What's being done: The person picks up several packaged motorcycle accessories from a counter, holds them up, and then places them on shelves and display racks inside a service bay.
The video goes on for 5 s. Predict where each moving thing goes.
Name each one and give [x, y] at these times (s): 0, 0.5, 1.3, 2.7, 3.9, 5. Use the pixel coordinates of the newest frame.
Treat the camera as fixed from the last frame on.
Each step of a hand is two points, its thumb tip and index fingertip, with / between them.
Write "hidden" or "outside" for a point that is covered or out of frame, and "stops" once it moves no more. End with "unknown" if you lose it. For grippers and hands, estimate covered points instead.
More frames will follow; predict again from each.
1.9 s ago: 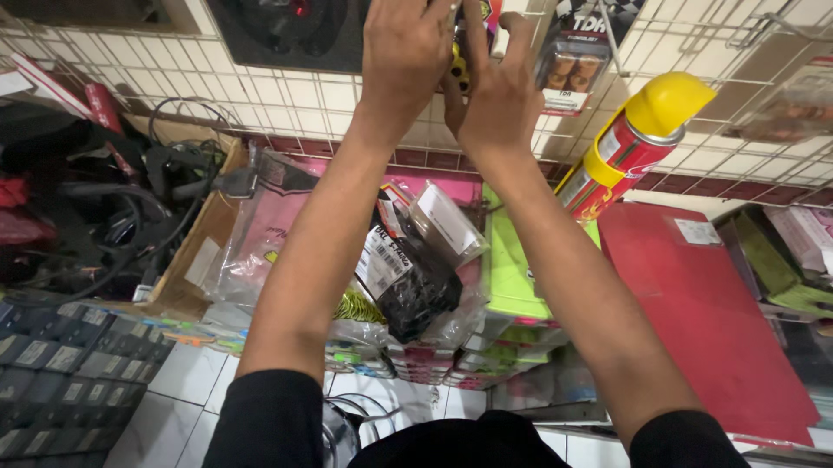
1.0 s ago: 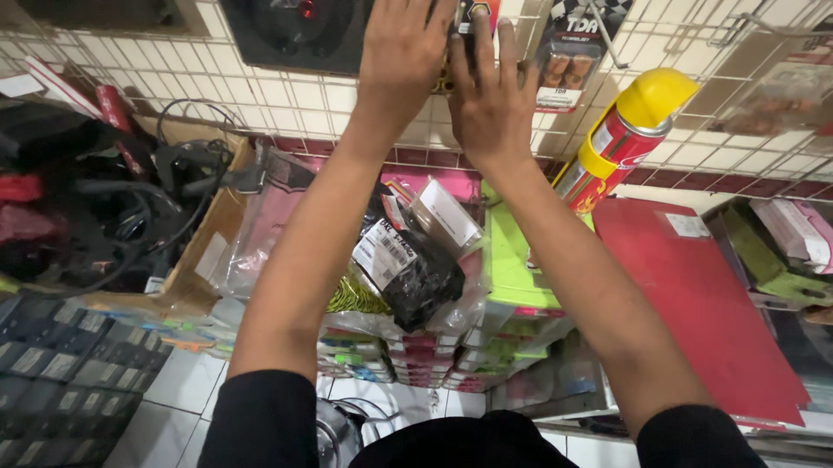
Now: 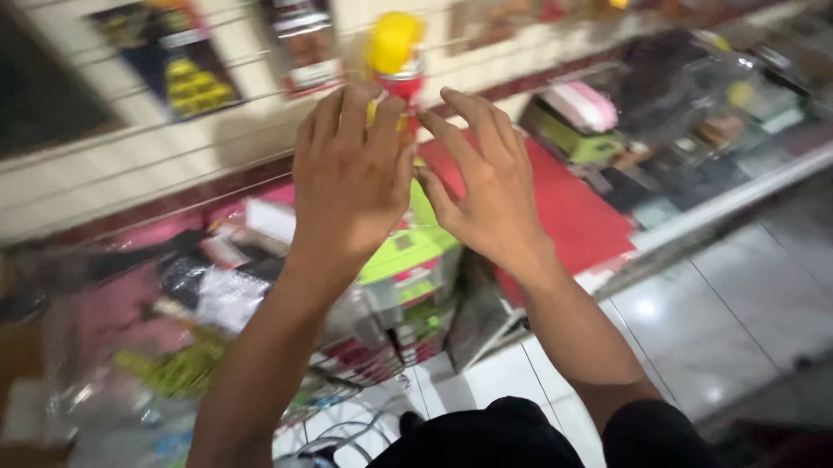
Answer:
left hand: [411, 149]/[399, 104] [818, 245]/outside outside outside outside outside
right hand: [426, 176]/[424, 115] [818, 264]/outside outside outside outside outside

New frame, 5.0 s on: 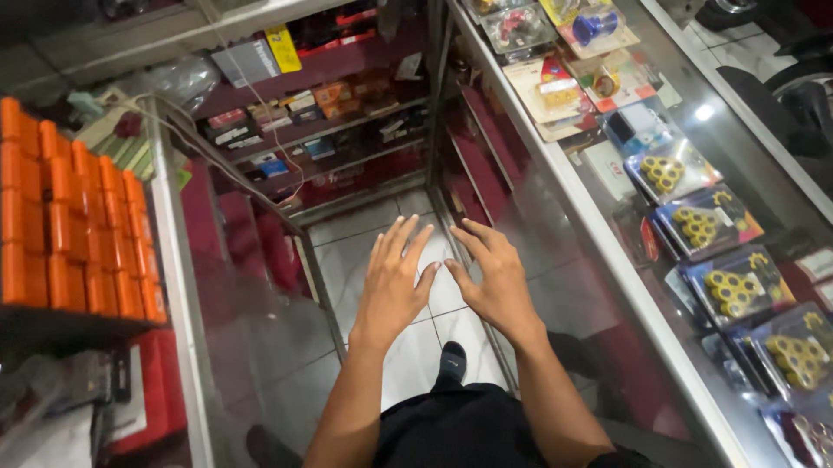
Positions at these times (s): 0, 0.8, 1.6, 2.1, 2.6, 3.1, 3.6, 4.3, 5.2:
dark blister pack with blue part: hidden outside outside outside outside outside outside outside [447, 70]
left hand: [437, 265]/[428, 226] [397, 88]/[395, 51] outside outside outside outside outside outside [465, 21]/[470, 37]
right hand: [449, 266]/[454, 229] [412, 95]/[422, 63] outside outside outside outside outside outside [396, 53]/[432, 47]

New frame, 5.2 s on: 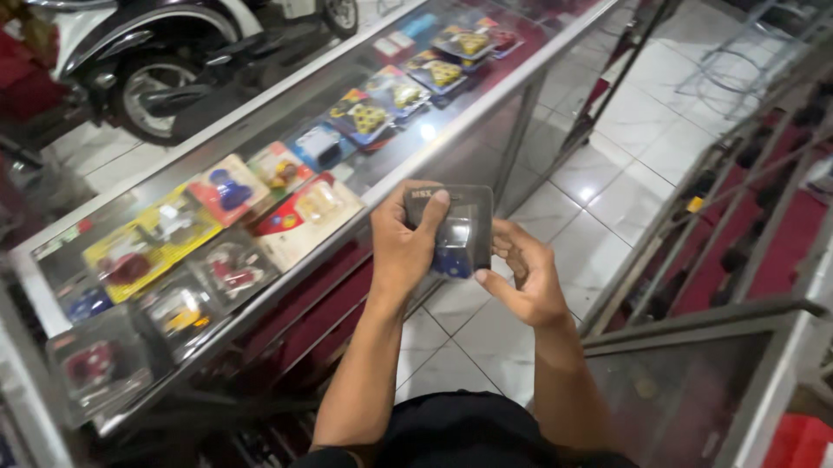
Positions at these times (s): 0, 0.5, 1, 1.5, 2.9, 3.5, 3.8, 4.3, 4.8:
dark blister pack with blue part: [449, 231] [617, 286] [694, 367] outside outside outside outside outside outside
left hand: [444, 193]/[444, 195] [641, 253]/[633, 254] [745, 342]/[741, 346] outside outside outside outside outside outside
right hand: [477, 272]/[476, 222] [651, 266]/[647, 267] [750, 361]/[751, 365] outside outside outside outside outside outside

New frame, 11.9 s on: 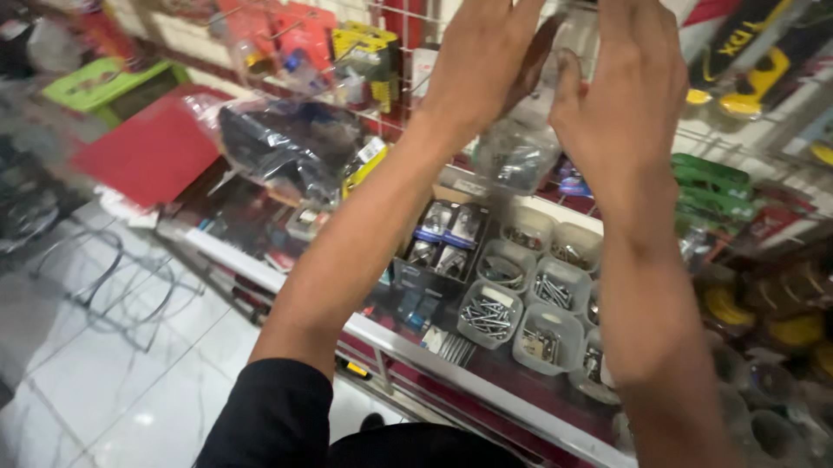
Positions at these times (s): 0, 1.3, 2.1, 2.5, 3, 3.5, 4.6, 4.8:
left hand: [548, 30]/outside outside outside unknown
right hand: [568, 60]/outside outside outside unknown

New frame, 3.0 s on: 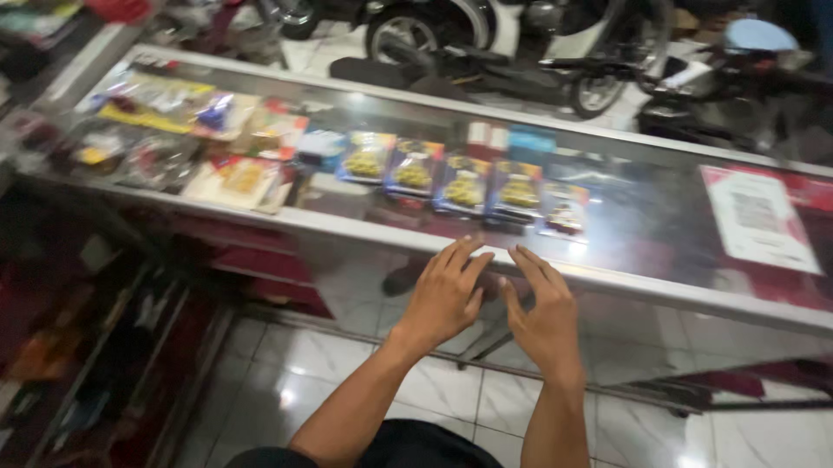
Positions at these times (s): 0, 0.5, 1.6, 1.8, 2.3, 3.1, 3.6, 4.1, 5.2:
dark blister pack with blue part: [104, 94] [104, 94] [104, 94] [104, 94] [104, 94] [90, 89] [91, 77] [18, 17] [30, 81]
left hand: [479, 293]/[488, 255] [237, 277]/[216, 241] outside outside outside/[0, 39] [88, 110]/[89, 96] [85, 85]/[70, 56] [28, 29]/outside [5, 46]/[16, 31]
right hand: [503, 280]/[512, 248] [251, 262]/[243, 229] [31, 126]/[18, 94] [20, 108]/[11, 73] outside [43, 75]/[44, 56] [51, 81]/[47, 59] [15, 44]/[6, 16] [52, 96]/[60, 64]

